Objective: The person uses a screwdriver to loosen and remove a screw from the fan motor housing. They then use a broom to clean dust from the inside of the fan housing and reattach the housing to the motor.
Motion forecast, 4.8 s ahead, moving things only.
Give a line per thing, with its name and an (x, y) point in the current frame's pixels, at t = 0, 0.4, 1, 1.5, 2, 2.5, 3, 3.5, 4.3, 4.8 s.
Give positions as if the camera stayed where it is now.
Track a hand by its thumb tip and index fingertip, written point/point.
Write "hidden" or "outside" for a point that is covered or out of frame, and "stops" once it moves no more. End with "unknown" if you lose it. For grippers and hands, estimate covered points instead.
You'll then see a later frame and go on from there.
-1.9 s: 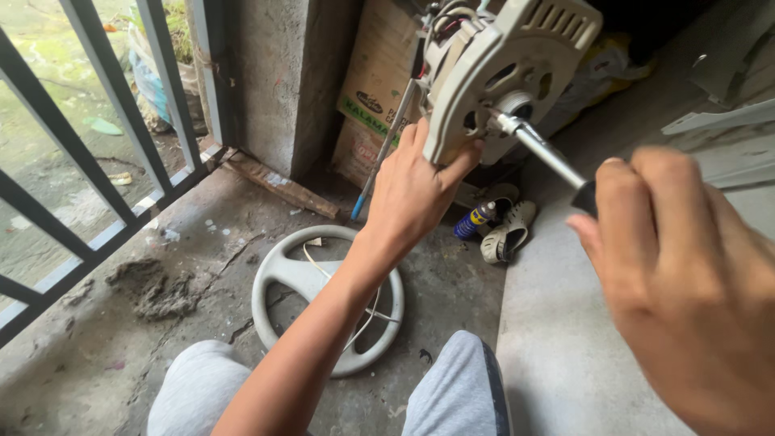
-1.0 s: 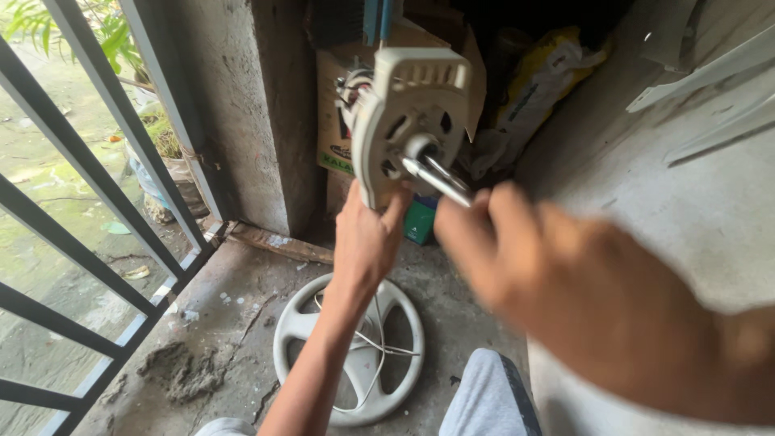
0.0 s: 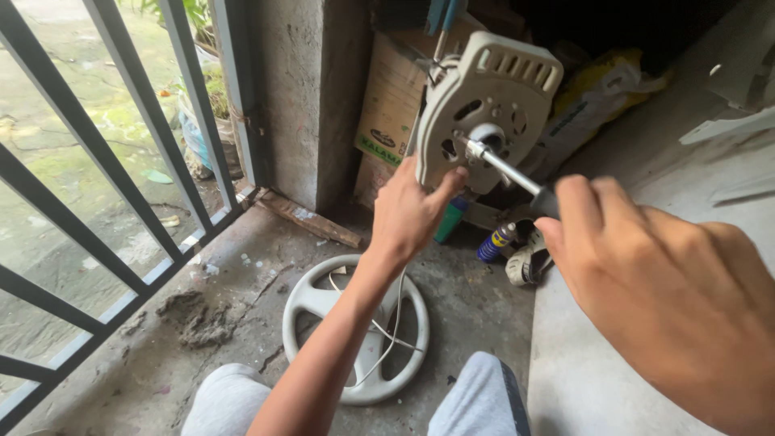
black-handled screwdriver: (540, 195) (538, 210) (536, 210) (542, 214) (571, 232) (540, 237) (543, 237) (568, 233) (574, 236) (577, 235)
pedestal fan with beige motor housing: (482, 115) (479, 120) (464, 132) (467, 135) (482, 142) (472, 135) (481, 145) (479, 142) stops
left hand: (462, 173)/(445, 158) (470, 176)/(442, 154) (448, 217)/(435, 172) (460, 210)/(438, 167) (471, 226)/(439, 151) (456, 204)/(447, 176) (470, 199)/(448, 184) (472, 200)/(454, 194) stops
right hand: (565, 240)/(600, 231) (592, 239)/(581, 217) (576, 239)/(558, 204) (570, 247)/(558, 208) (605, 263)/(591, 237) (577, 266)/(561, 231) (590, 268)/(576, 236) (601, 261)/(589, 228) (592, 267)/(595, 228) (588, 272)/(595, 224)

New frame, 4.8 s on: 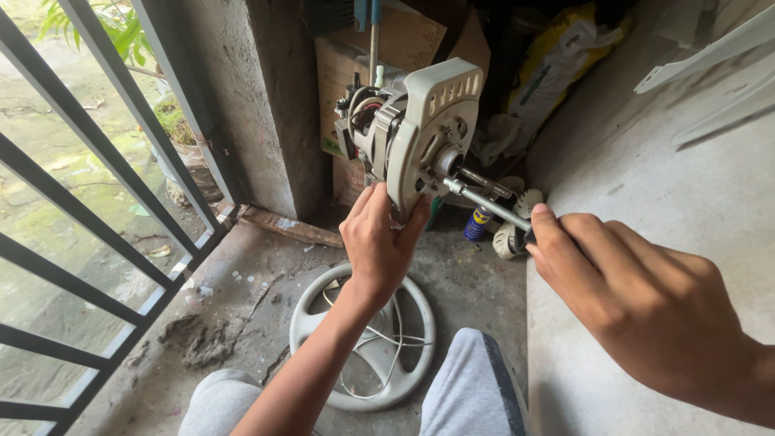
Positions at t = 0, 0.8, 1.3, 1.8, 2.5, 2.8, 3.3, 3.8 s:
right hand: (544, 265)/(544, 214) (547, 257)/(553, 214) (544, 259)/(551, 215) (543, 265)/(548, 219) (538, 262)/(549, 213) (533, 265)/(550, 218) (542, 255)/(564, 233) (530, 254)/(555, 208)

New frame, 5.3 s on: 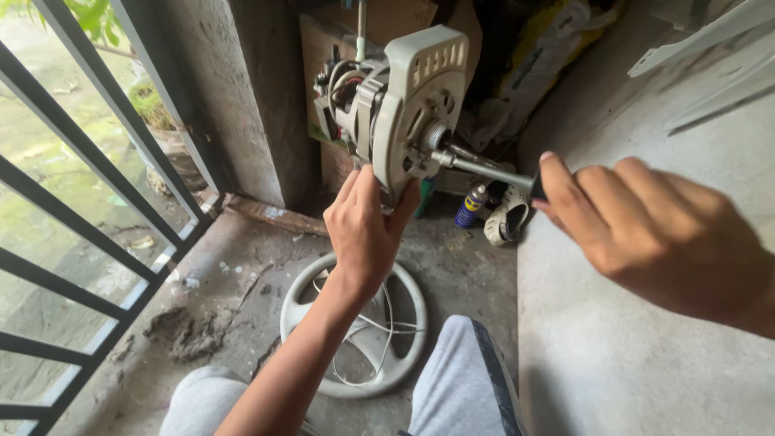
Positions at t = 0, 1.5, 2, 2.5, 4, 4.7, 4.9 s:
black-handled screwdriver: (533, 183) (518, 198) (518, 200) (511, 193) (512, 208) (512, 206) (517, 201)
right hand: (547, 234)/(552, 195) (528, 212)/(545, 195) (519, 238)/(539, 209) (507, 209)/(515, 214) (532, 247)/(560, 225) (511, 234)/(537, 225) (516, 227)/(543, 230)

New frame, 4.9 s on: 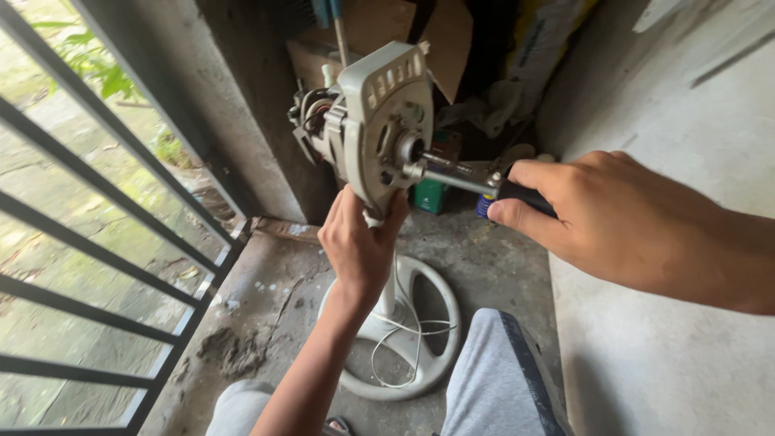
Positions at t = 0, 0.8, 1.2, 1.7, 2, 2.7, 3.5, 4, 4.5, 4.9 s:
black-handled screwdriver: (501, 190) (543, 145) (537, 141) (538, 139) (537, 137) (543, 141) (541, 145) (538, 145) stops
right hand: (501, 217)/(532, 217) (546, 177)/(569, 132) (541, 174)/(566, 132) (542, 174)/(565, 128) (546, 177)/(569, 132) (558, 176)/(585, 139) (553, 179)/(575, 132) (548, 180)/(569, 133) (558, 180)/(568, 139) (558, 182)/(583, 139)

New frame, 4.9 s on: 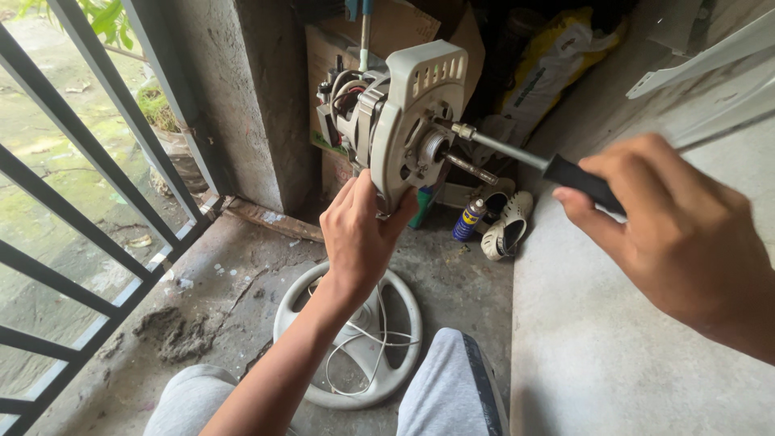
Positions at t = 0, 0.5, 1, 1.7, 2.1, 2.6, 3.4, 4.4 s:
black-handled screwdriver: (549, 166) (547, 161) (550, 152) (542, 160) (577, 164) (563, 179) (576, 195) (565, 197)
left hand: (416, 191)/(387, 184) (417, 191)/(387, 182) (416, 191)/(387, 181) (428, 201)/(348, 172) (562, 180)/(593, 132) (563, 152)/(562, 140) (571, 167)/(572, 157) (557, 179)/(553, 173)
right hand: (566, 201)/(595, 166) (567, 200)/(590, 162) (565, 191)/(584, 151) (560, 175)/(611, 156) (582, 161)/(624, 142) (587, 216)/(620, 186) (584, 246)/(622, 203) (597, 240)/(632, 204)

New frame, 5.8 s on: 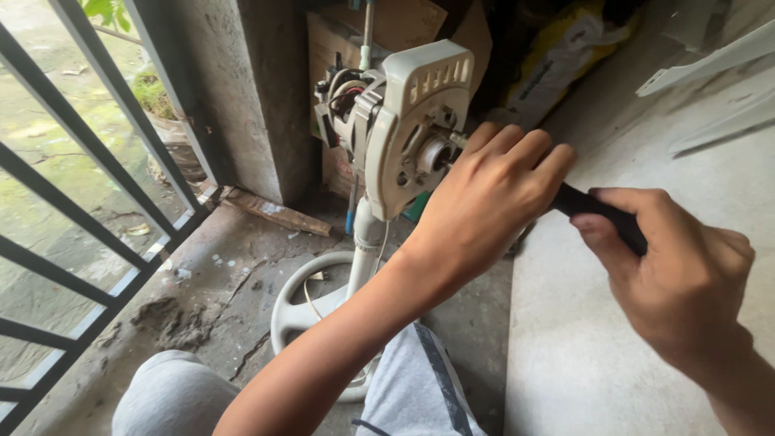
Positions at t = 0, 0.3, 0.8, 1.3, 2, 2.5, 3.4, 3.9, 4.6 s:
black-handled screwdriver: (555, 195) (555, 199) (533, 195) (547, 184) (548, 205) (548, 207) (537, 202) (591, 215) (549, 215)
pedestal fan with beige motor housing: (402, 124) (402, 124) (402, 124) (402, 124) (402, 124) (402, 124) (402, 124) (402, 124) (366, 147)
left hand: (544, 187)/(552, 162) (560, 190)/(555, 169) (545, 191)/(547, 168) (561, 200)/(555, 164) (555, 195)/(546, 175) (545, 189)/(539, 177) (530, 186)/(535, 175) (394, 185)/(308, 120) (401, 238)/(369, 199)
right hand: (576, 225)/(605, 196) (570, 241)/(594, 200) (542, 232)/(569, 205) (565, 207)/(585, 195) (565, 240)/(577, 202) (559, 240)/(578, 207) (544, 222)/(563, 221) (617, 241)/(611, 221) (573, 239)/(585, 214)

